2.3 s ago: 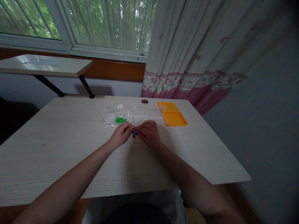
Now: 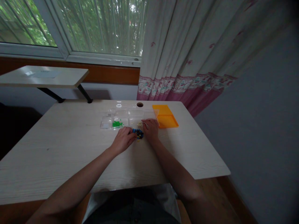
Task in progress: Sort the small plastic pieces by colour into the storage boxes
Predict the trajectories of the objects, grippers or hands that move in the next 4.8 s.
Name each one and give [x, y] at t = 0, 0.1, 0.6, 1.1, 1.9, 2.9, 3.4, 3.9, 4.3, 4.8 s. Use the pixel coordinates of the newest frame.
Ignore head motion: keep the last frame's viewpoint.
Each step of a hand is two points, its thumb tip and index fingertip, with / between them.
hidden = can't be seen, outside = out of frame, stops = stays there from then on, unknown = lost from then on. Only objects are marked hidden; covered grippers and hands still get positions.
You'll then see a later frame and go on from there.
small beige plastic piece: hidden hidden hidden [133, 134] [138, 127] hidden hidden hidden hidden hidden
left hand: [136, 138]/[136, 137] [135, 138]/[135, 137] [136, 141]/[135, 138] [133, 134]/[132, 135] [124, 129]/[127, 129] [128, 136]/[130, 133] stops
right hand: [144, 123]/[142, 121] [144, 123]/[142, 121] [144, 123]/[142, 121] [140, 127]/[137, 125] [137, 128]/[137, 127] [143, 123]/[142, 119] stops

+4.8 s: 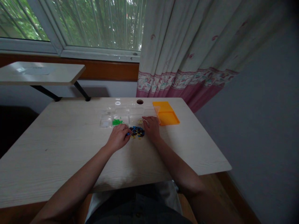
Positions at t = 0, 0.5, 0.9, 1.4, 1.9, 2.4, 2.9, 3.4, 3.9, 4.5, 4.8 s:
small beige plastic piece: hidden [131, 132] [131, 129] [131, 130] [144, 120] hidden hidden hidden hidden hidden hidden
small beige plastic piece: hidden hidden hidden hidden hidden hidden hidden hidden [136, 135] [131, 129] [130, 129]
left hand: [130, 135]/[131, 134] [131, 134]/[131, 134] [130, 129]/[130, 132] [131, 129]/[130, 134] [130, 130]/[133, 131] [134, 136]/[136, 133] [135, 139]/[138, 135] [136, 138]/[136, 134] [135, 137]/[135, 136] [130, 128]/[130, 131] [130, 128]/[130, 133]
right hand: [144, 121]/[142, 117] [144, 121]/[142, 118] [132, 133]/[131, 129] [132, 133]/[131, 133] [146, 119]/[145, 120] [146, 119]/[144, 119] [145, 120]/[144, 120] [145, 120]/[144, 120] [145, 120]/[144, 120] [132, 133]/[130, 130] [132, 132]/[130, 131]

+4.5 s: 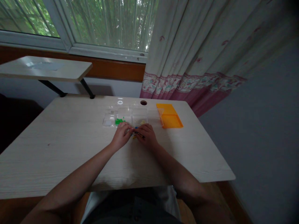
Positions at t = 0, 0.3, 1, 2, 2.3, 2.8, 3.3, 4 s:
small beige plastic piece: [134, 130] [133, 130] [146, 120] hidden hidden hidden hidden hidden
small beige plastic piece: hidden hidden hidden hidden hidden hidden [139, 136] [132, 130]
left hand: [133, 129]/[132, 131] [133, 128]/[132, 133] [133, 129]/[135, 134] [139, 141]/[141, 137] [140, 141]/[140, 138] [136, 134]/[137, 134] [139, 142]/[137, 140] [133, 128]/[130, 133]
right hand: [135, 134]/[133, 131] [135, 133]/[133, 132] [148, 121]/[147, 120] [147, 121]/[146, 121] [147, 122]/[145, 122] [144, 124]/[142, 123] [144, 124]/[142, 124] [133, 132]/[133, 132]

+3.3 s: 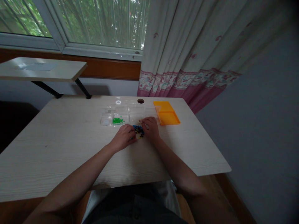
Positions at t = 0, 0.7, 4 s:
small beige plastic piece: [136, 134] [129, 128] hidden
left hand: [137, 140]/[135, 138] [130, 126]/[127, 132] unknown
right hand: [141, 122]/[140, 122] [130, 130]/[130, 130] [139, 129]/[140, 131]

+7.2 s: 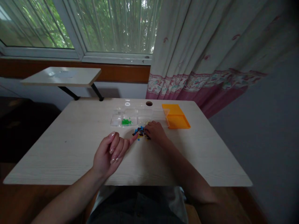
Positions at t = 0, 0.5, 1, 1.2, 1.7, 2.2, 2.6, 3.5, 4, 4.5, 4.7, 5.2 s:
small beige plastic piece: hidden [146, 127] [148, 118] [148, 118] hidden hidden hidden hidden hidden hidden hidden hidden
left hand: [117, 133]/[110, 153] [137, 127]/[134, 128] [136, 128]/[134, 128] [135, 129]/[135, 127] [132, 128]/[134, 127] [133, 126]/[135, 127] [135, 128]/[135, 129] [139, 138]/[138, 136] [139, 136]/[138, 135] stops
right hand: [146, 131]/[146, 131] [147, 128]/[146, 128] [150, 120]/[148, 119] [150, 120]/[149, 119] [150, 128]/[148, 128] [150, 131]/[149, 131] [149, 127]/[149, 127] [151, 122]/[150, 122] [152, 136]/[150, 136] stops

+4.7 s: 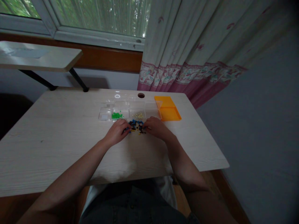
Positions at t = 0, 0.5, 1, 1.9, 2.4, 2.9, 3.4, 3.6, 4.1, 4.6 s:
right hand: [146, 128]/[143, 129] [144, 129]/[143, 130] [143, 113]/[143, 113] [138, 123]/[137, 123] [146, 112]/[145, 112] [140, 122]/[137, 120] [143, 123]/[138, 121] [141, 125]/[136, 122] [135, 127]/[130, 124] [131, 128]/[127, 125]

